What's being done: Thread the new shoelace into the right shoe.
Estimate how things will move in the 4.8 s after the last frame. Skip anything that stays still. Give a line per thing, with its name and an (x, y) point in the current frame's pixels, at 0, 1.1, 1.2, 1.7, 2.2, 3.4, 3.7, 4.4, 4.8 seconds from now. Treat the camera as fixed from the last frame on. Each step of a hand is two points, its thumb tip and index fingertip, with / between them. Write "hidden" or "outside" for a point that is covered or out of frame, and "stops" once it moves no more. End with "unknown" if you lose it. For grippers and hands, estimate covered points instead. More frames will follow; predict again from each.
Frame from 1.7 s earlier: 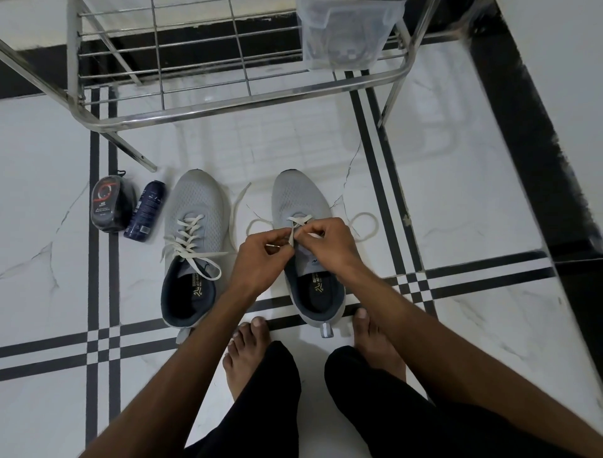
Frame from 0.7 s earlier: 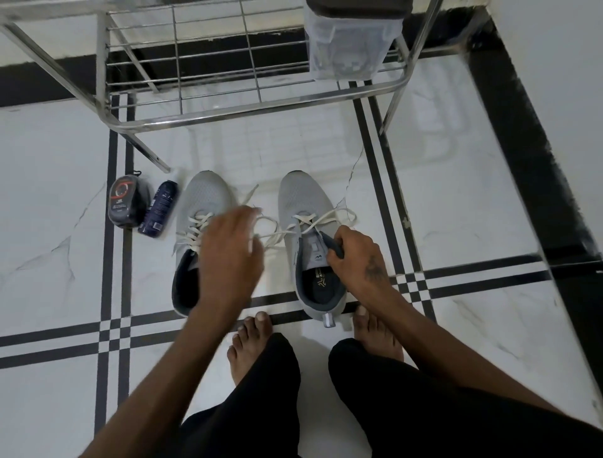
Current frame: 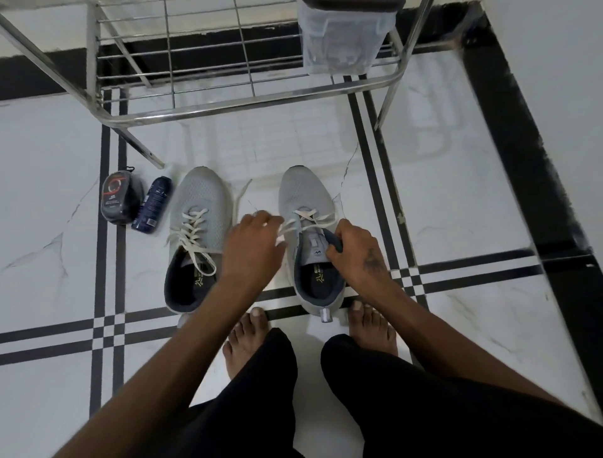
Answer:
white shoelace: (298, 222) (292, 223) (289, 225) (275, 220) (288, 217) (314, 223) (321, 222) (324, 226) (325, 226)
left hand: (279, 241)/(277, 224) (271, 204)/(273, 226) (262, 214)/(269, 232) (260, 210)/(255, 221) (232, 189)/(249, 182) (313, 226)/(311, 224) (315, 228)/(310, 226) stops
right hand: (328, 242)/(338, 240) (320, 228)/(319, 222) (318, 217)/(310, 217) (298, 220)/(285, 219) (318, 217)/(316, 226) (322, 238)/(324, 239) (330, 235)/(323, 225) stops

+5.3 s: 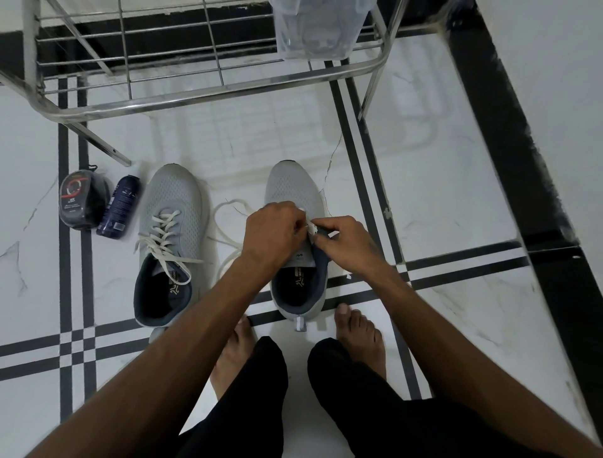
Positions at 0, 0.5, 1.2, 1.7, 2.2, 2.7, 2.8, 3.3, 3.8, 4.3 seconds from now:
grey sneaker: (296, 239) (300, 241) (294, 248) (292, 249) (294, 253) (289, 244) (289, 244) (290, 252) stops
white shoelace: (310, 226) (301, 223) (297, 229) (294, 229) (300, 234) (290, 224) (287, 222) (305, 231) (293, 233) (300, 234)
left hand: (304, 219)/(300, 224) (277, 244)/(270, 242) (268, 245)/(255, 250) (265, 246)/(252, 252) (269, 248)/(257, 254) (268, 244)/(258, 246) (270, 245)/(259, 244) (322, 250)/(324, 235) (278, 193)/(287, 197) (293, 248)/(303, 258)
right hand: (312, 230)/(307, 225) (335, 227)/(331, 227) (373, 258)/(371, 257) (364, 256)/(364, 262) (334, 246)/(335, 251) (326, 241)/(326, 238) (317, 242)/(324, 217) (323, 215)/(326, 227) (302, 267)/(295, 271) (335, 197)/(333, 190)

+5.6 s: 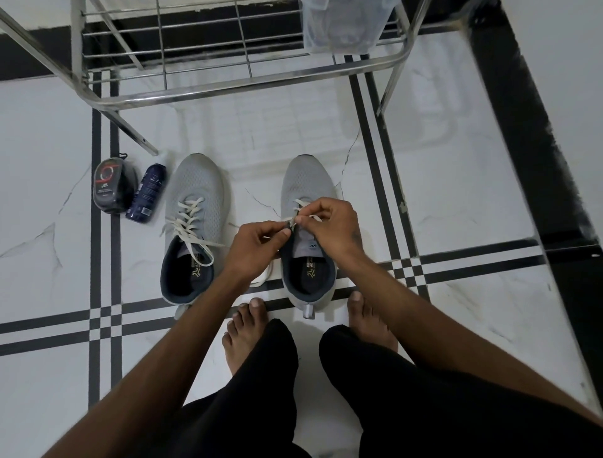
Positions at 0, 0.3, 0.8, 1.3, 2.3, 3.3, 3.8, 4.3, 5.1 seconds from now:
white shoelace: (298, 216) (303, 213) (313, 217) (309, 213) (314, 208) (304, 216) (303, 217) (304, 213) (280, 211)
left hand: (288, 231)/(295, 224) (280, 231)/(294, 228) (298, 241)/(303, 224) (288, 228)/(295, 226) (289, 229)/(289, 214) (234, 251)/(231, 254) (276, 232)/(273, 236) (265, 201)/(262, 198) (266, 173)/(268, 157)
right hand: (298, 219)/(300, 216) (301, 220)/(301, 220) (310, 226)/(312, 224) (301, 223)/(306, 224) (333, 238)/(339, 230) (336, 237)/(344, 230) (330, 224)/(338, 233) (317, 224)/(320, 221) (257, 228)/(261, 204)

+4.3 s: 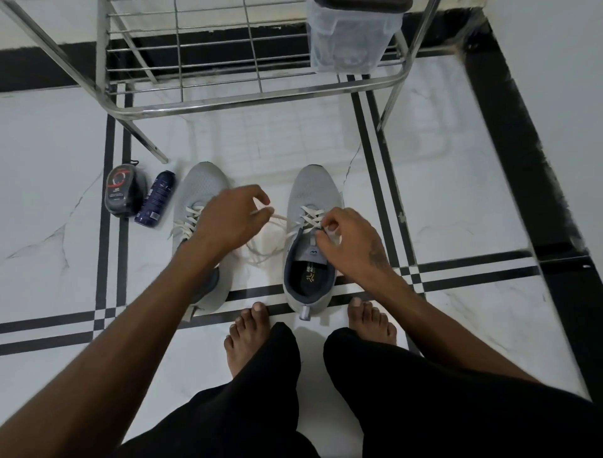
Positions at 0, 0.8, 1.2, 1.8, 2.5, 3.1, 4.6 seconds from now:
white shoelace: (307, 219) (285, 216) (299, 218) (315, 219) (320, 222) (320, 222) (303, 227)
left hand: (271, 207)/(268, 204) (273, 181)/(275, 165) (238, 202)/(238, 187) (309, 222)/(310, 216) (321, 235)/(313, 238) (317, 237)/(312, 243) (277, 246)/(267, 248)
right hand: (320, 230)/(323, 227) (264, 232)/(267, 209) (331, 218)/(327, 224) (321, 206)/(327, 203) (339, 242)/(332, 229) (336, 239)/(330, 227) (388, 262)/(385, 248)

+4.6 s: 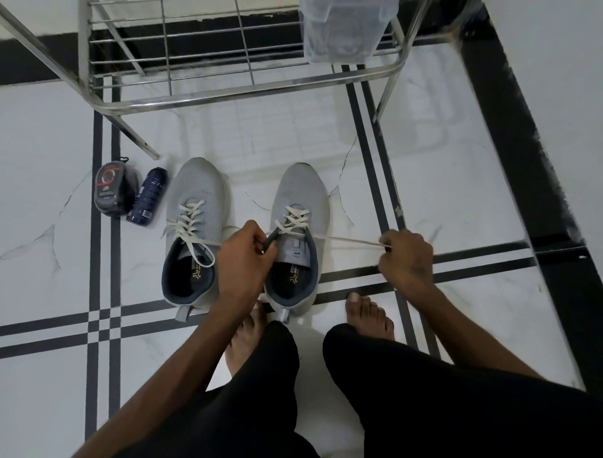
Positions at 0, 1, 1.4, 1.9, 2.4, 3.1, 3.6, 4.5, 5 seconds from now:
grey sneaker: (297, 238) (309, 241) (309, 241) (309, 241) (309, 236) (316, 234) (318, 234) (323, 236) (324, 235)
white shoelace: (299, 223) (317, 222) (304, 227) (304, 222) (304, 215) (313, 214) (316, 213) (322, 216) (322, 214)
left hand: (273, 243)/(263, 245) (314, 233)/(326, 245) (299, 238)/(298, 251) (292, 239)/(282, 233) (285, 251)/(290, 240) (281, 242)/(292, 236) (295, 245)/(301, 235) (293, 246)/(299, 236) (296, 243)/(306, 227)
right hand: (385, 257)/(382, 243) (332, 193)/(323, 179) (305, 240)/(293, 216) (305, 235)/(297, 234) (296, 236)/(299, 243) (300, 231)/(301, 237) (306, 229)/(304, 239) (310, 234)/(309, 246) (309, 232)/(308, 240)

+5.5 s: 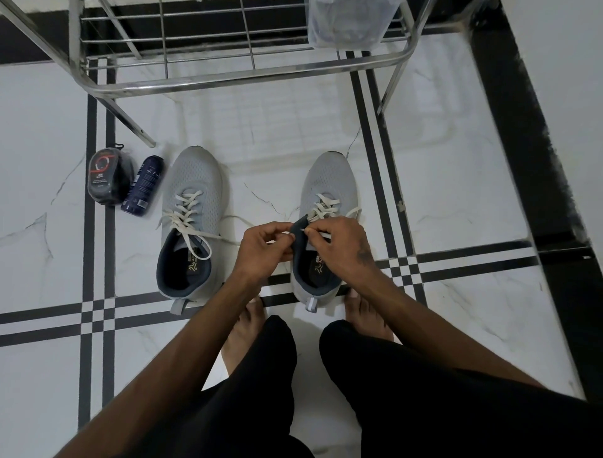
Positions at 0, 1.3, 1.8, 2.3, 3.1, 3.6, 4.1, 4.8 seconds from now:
grey sneaker: (323, 229) (325, 226) (322, 223) (323, 223) (317, 224) (317, 225) (308, 229) (308, 235)
white shoelace: (323, 208) (323, 204) (319, 201) (313, 219) (308, 217) (312, 213) (302, 213) (274, 201)
left hand: (292, 237)/(300, 228) (292, 236)/(300, 230) (295, 228)/(302, 227) (236, 216)/(244, 221) (246, 251)/(241, 256) (300, 240)/(295, 248) (277, 235)/(280, 229) (264, 161)/(273, 143)
right hand: (308, 227)/(307, 237) (308, 223)/(311, 233) (308, 223)/(311, 220) (341, 238)/(347, 224) (345, 242)/(373, 231) (340, 228)/(342, 225) (327, 232)/(334, 234) (264, 218)/(259, 226)

